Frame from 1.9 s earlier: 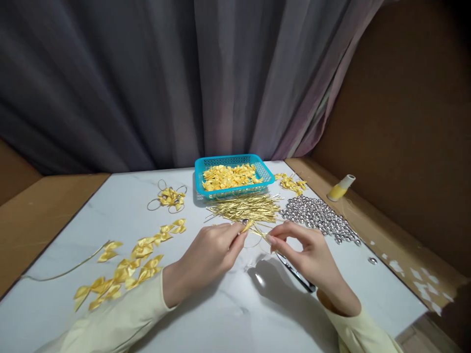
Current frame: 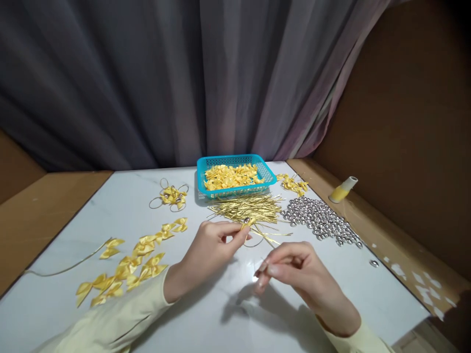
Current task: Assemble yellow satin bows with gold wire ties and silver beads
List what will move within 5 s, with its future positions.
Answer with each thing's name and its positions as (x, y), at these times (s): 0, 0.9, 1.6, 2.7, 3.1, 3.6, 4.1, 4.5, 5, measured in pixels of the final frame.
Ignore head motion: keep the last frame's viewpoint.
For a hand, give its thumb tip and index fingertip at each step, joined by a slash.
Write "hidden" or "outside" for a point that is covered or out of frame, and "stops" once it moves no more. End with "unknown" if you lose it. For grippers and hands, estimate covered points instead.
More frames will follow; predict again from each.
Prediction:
yellow satin bow with silver bead and gold loop: (248, 225) (249, 225) (251, 226) (253, 229) (256, 236) (260, 241) (252, 228) stops
left hand: (247, 229)/(250, 242) (248, 228)/(247, 248) (251, 233)/(250, 252) (252, 234)/(253, 249) (252, 234)/(254, 255) (258, 245)/(254, 268) (251, 234)/(252, 249) (248, 229)/(249, 247) (248, 229)/(249, 248)
right hand: (272, 271)/(268, 271) (271, 255)/(269, 258) (262, 248)/(260, 253) (284, 236)/(278, 239) (270, 247)/(265, 238) (263, 264)/(261, 270) (278, 273)/(274, 281) (283, 280)/(285, 288) (316, 323)/(310, 320)

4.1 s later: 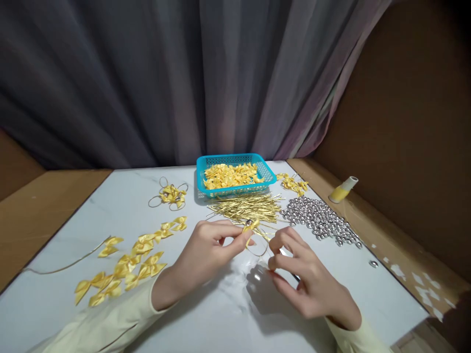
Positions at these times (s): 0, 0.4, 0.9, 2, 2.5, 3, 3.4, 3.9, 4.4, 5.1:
yellow satin bow with silver bead and gold loop: (251, 227) (248, 227) (248, 227) (250, 231) (255, 231) (255, 232) (256, 232) (258, 233) (262, 235) (263, 235)
left hand: (250, 234)/(251, 248) (247, 229)/(248, 247) (247, 228)/(248, 247) (247, 226)/(251, 248) (255, 233)/(256, 252) (255, 237)/(251, 262) (255, 239)/(250, 264) (256, 239)/(248, 264) (260, 241)/(261, 263) (261, 238)/(256, 264)
right hand: (277, 273)/(273, 280) (282, 280)/(284, 288) (315, 324)/(309, 321) (274, 265)/(275, 278) (273, 248)/(268, 255) (266, 258)/(261, 263) (267, 257)/(265, 265) (270, 260)/(268, 270) (272, 259)/(269, 272) (272, 258)/(271, 270)

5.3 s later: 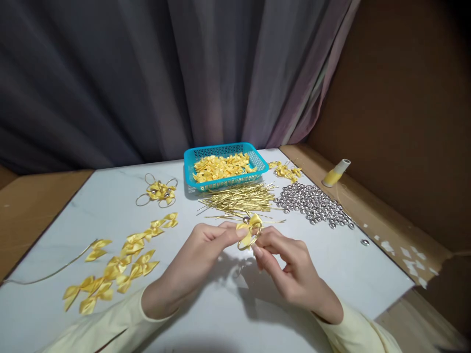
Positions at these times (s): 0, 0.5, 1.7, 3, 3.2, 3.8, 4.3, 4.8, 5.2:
yellow satin bow with silver bead and gold loop: (249, 228) (249, 229) (249, 231) (257, 238) (254, 233) (249, 230) (242, 225) (242, 228) (243, 249)
left hand: (245, 234)/(244, 258) (245, 229)/(246, 252) (247, 236)/(248, 272) (254, 249)/(255, 288) (251, 243)/(251, 280) (247, 237)/(250, 265) (242, 232)/(231, 265) (239, 237)/(228, 271) (240, 254)/(219, 289)
right hand: (260, 252)/(261, 266) (261, 254)/(264, 270) (254, 255)/(247, 263) (260, 247)/(264, 274) (254, 246)/(257, 272) (255, 249)/(247, 259) (270, 259)/(274, 250) (277, 219)/(275, 220) (252, 251)/(263, 255)

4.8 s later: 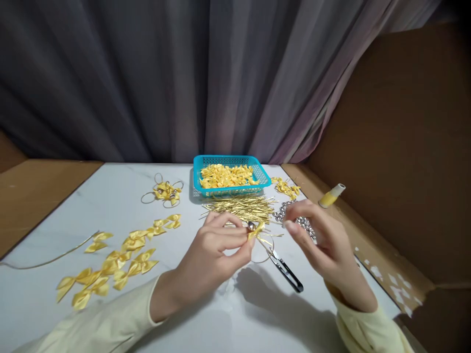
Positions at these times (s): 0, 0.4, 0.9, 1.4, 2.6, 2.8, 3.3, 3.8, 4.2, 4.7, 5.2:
yellow satin bow with silver bead and gold loop: (255, 231) (255, 249) (259, 256) (260, 258) (264, 273) (263, 272) (258, 260) (254, 265) (253, 269) (254, 251) (256, 236)
left hand: (252, 239)/(240, 268) (252, 254)/(233, 282) (254, 258)/(238, 285) (254, 260)/(236, 289) (262, 283)/(259, 314) (259, 280)/(257, 307) (253, 266)/(251, 281) (250, 272)/(252, 284) (250, 275)/(252, 285) (252, 255)/(248, 272) (254, 241)/(251, 262)
right hand: (288, 225)/(286, 226) (264, 252)/(271, 258) (266, 235)/(280, 248) (260, 251)/(273, 264) (284, 185)/(297, 203) (286, 188)/(294, 207) (285, 219)/(284, 241) (261, 269)/(259, 271) (266, 279)/(260, 288) (290, 250)/(291, 257) (266, 261)/(259, 257)

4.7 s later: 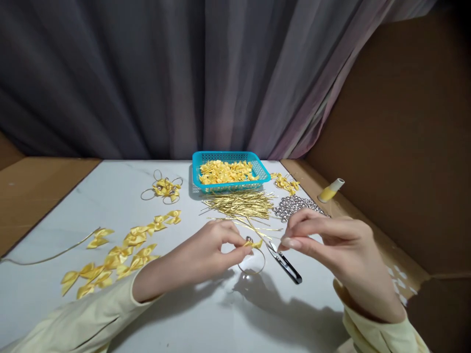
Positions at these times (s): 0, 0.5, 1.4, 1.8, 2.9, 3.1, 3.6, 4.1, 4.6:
yellow satin bow with silver bead and gold loop: (252, 244) (254, 230) (259, 231) (257, 225) (253, 223) (252, 223) (257, 231) (256, 234) (253, 228)
left hand: (251, 248)/(247, 265) (252, 234)/(250, 255) (258, 235)/(248, 262) (258, 231)/(248, 259) (253, 229)/(244, 253) (253, 229)/(246, 252) (258, 237)/(254, 264) (257, 239)/(255, 263) (253, 237)/(254, 248)
right hand: (288, 242)/(289, 249) (264, 254)/(258, 250) (261, 246)/(251, 252) (257, 252)/(248, 240) (258, 258)/(245, 252) (259, 258)/(247, 251) (259, 249)/(246, 245) (258, 248)/(244, 248) (277, 252)/(274, 241)

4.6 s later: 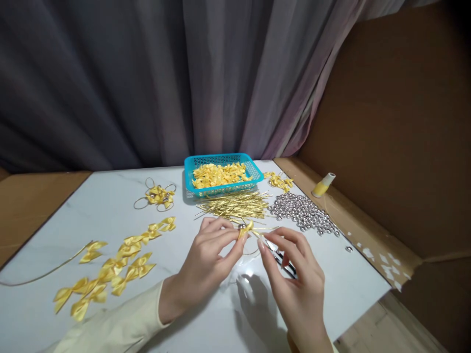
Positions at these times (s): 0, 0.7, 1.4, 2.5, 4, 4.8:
yellow satin bow with silver bead and gold loop: (245, 229) (244, 232) (247, 239) (247, 232) (249, 233) (252, 234)
left hand: (245, 239)/(247, 249) (244, 240)/(246, 250) (245, 250)/(243, 265) (245, 242)/(245, 255) (247, 241)/(246, 255) (253, 239)/(254, 253)
right hand: (269, 251)/(265, 241) (259, 247)/(260, 256) (264, 251)/(254, 249) (265, 260)/(253, 261) (267, 258)/(254, 258) (261, 256)/(248, 252)

